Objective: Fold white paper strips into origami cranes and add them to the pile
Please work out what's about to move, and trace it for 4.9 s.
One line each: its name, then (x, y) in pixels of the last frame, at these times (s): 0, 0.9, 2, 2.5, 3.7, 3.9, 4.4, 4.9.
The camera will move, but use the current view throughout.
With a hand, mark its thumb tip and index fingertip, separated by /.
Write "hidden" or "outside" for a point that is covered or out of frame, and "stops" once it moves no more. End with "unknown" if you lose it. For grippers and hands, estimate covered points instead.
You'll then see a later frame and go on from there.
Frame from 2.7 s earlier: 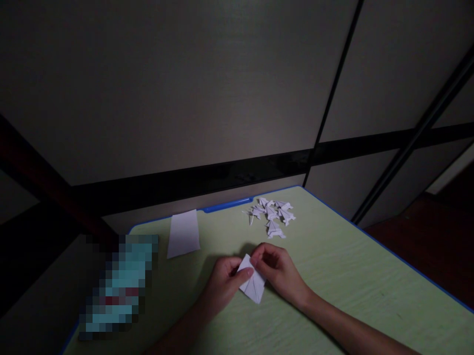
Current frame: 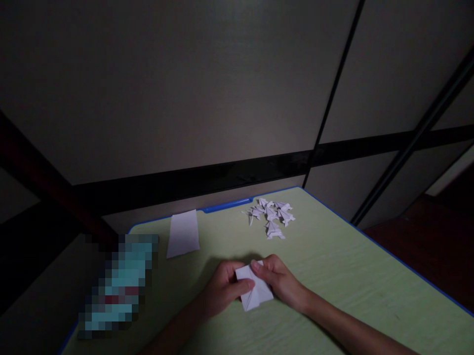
folded white origami paper: (254, 285) (254, 279) (252, 285) (251, 276) (245, 263) stops
left hand: (257, 284)/(249, 286) (260, 286)/(257, 282) (257, 280)/(249, 284) (256, 276)/(255, 277) (248, 261)/(248, 264) (248, 261)/(248, 263) (248, 265)/(249, 268) (249, 266)/(248, 270)
right hand: (252, 263)/(260, 289) (248, 274)/(255, 292) (250, 265)/(265, 288) (251, 264)/(254, 289) (251, 262)/(259, 265) (253, 260)/(260, 254) (251, 263)/(258, 261) (251, 264)/(253, 267)

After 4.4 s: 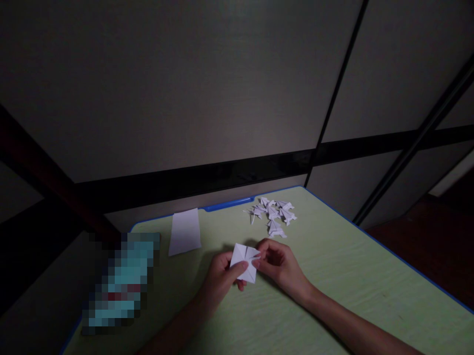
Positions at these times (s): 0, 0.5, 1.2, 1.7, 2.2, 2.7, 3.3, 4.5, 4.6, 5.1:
folded white origami paper: (245, 263) (244, 264) (246, 262) (244, 263) (243, 265) (244, 272) (239, 267) (245, 275) (246, 275) (245, 268)
left hand: (250, 263)/(251, 267) (251, 265)/(250, 269) (250, 265)/(251, 268) (250, 264)/(250, 270) (246, 266)/(249, 269) (249, 269)/(250, 273) (247, 263)/(247, 272) (253, 269)/(253, 279) (254, 270)/(253, 280) (251, 264)/(252, 269)
right hand: (253, 262)/(260, 259) (254, 262)/(255, 265) (255, 259)/(256, 262) (254, 261)/(253, 261) (255, 266)/(253, 266) (258, 272)/(256, 280) (258, 263)/(259, 265) (248, 269)/(257, 276) (249, 270)/(256, 279) (251, 263)/(260, 270)

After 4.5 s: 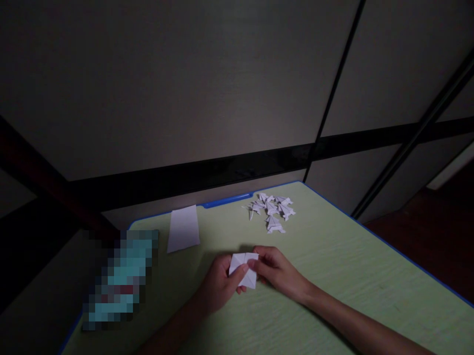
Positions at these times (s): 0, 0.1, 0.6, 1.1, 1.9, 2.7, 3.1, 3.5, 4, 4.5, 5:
left hand: (252, 265)/(251, 274) (252, 266)/(251, 275) (250, 259)/(250, 264) (247, 260)/(248, 264) (251, 263)/(252, 267) (252, 261)/(251, 265) (252, 260)/(251, 267) (253, 259)/(250, 270) (250, 260)/(248, 269) (252, 264)/(253, 271) (251, 264)/(251, 272)
right hand: (246, 264)/(256, 271) (247, 265)/(255, 274) (249, 259)/(258, 266) (254, 261)/(249, 258) (252, 255)/(251, 255) (249, 257)/(253, 258) (252, 251)/(256, 257) (251, 249)/(259, 257) (249, 257)/(261, 266) (253, 254)/(260, 266) (249, 261)/(260, 270)

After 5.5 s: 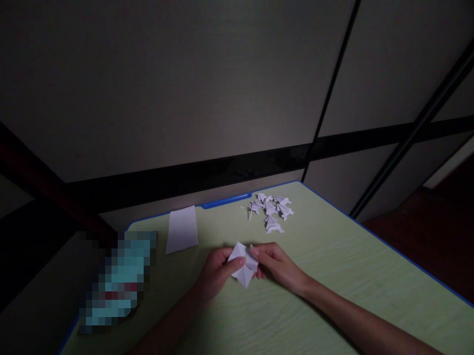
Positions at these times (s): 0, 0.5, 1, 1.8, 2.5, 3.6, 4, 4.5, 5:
left hand: (249, 260)/(253, 268) (250, 263)/(251, 271) (251, 267)/(250, 266) (248, 258)/(248, 264) (248, 255)/(251, 255) (247, 258)/(249, 259) (244, 258)/(249, 256) (245, 259)/(247, 259) (246, 254)/(246, 255)
right hand: (248, 254)/(253, 273) (246, 262)/(255, 277) (252, 252)/(259, 269) (250, 258)/(253, 250) (249, 256)/(253, 257) (250, 256)/(248, 254) (252, 260)/(250, 261) (252, 263)/(250, 266) (248, 260)/(254, 260)

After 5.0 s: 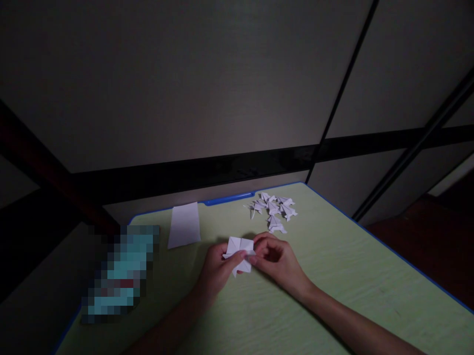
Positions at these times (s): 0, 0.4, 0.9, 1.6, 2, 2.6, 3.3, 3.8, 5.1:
folded white origami paper: (240, 255) (240, 255) (239, 257) (243, 265) (243, 257) (244, 265) stops
left hand: (249, 253)/(248, 254) (249, 251)/(251, 251) (248, 254)/(248, 253) (251, 261)/(252, 262) (248, 254)/(250, 256) (248, 261)/(249, 263) (255, 262)/(253, 266) (254, 259)/(253, 266) (252, 257)/(250, 266)
right hand: (251, 259)/(257, 260) (255, 253)/(257, 259) (251, 256)/(258, 259) (252, 260)/(262, 275) (252, 254)/(256, 261) (254, 260)/(249, 259) (251, 255)/(254, 259) (251, 252)/(258, 256) (252, 249)/(255, 253)

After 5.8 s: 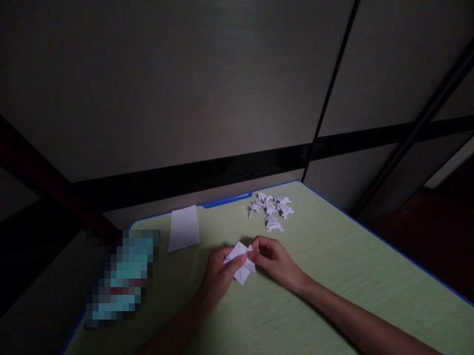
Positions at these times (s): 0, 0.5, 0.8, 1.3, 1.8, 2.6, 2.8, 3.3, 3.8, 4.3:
folded white origami paper: (241, 262) (245, 268) (246, 265) (245, 267) (248, 268) (242, 257) (241, 258) (242, 263) (248, 251) (248, 256)
left hand: (248, 256)/(247, 264) (253, 264)/(251, 268) (248, 260)/(249, 265) (251, 262)/(250, 266) (252, 264)/(256, 268) (246, 255)/(248, 257) (244, 252)/(247, 255) (247, 262)/(251, 266) (238, 246)/(245, 255) (239, 248)/(238, 261)
right hand: (248, 252)/(256, 259) (251, 257)/(261, 270) (252, 256)/(261, 270) (247, 258)/(257, 269) (251, 256)/(262, 271) (248, 261)/(253, 266) (246, 264)/(249, 271) (250, 264)/(252, 273) (254, 252)/(259, 262) (249, 256)/(248, 265)

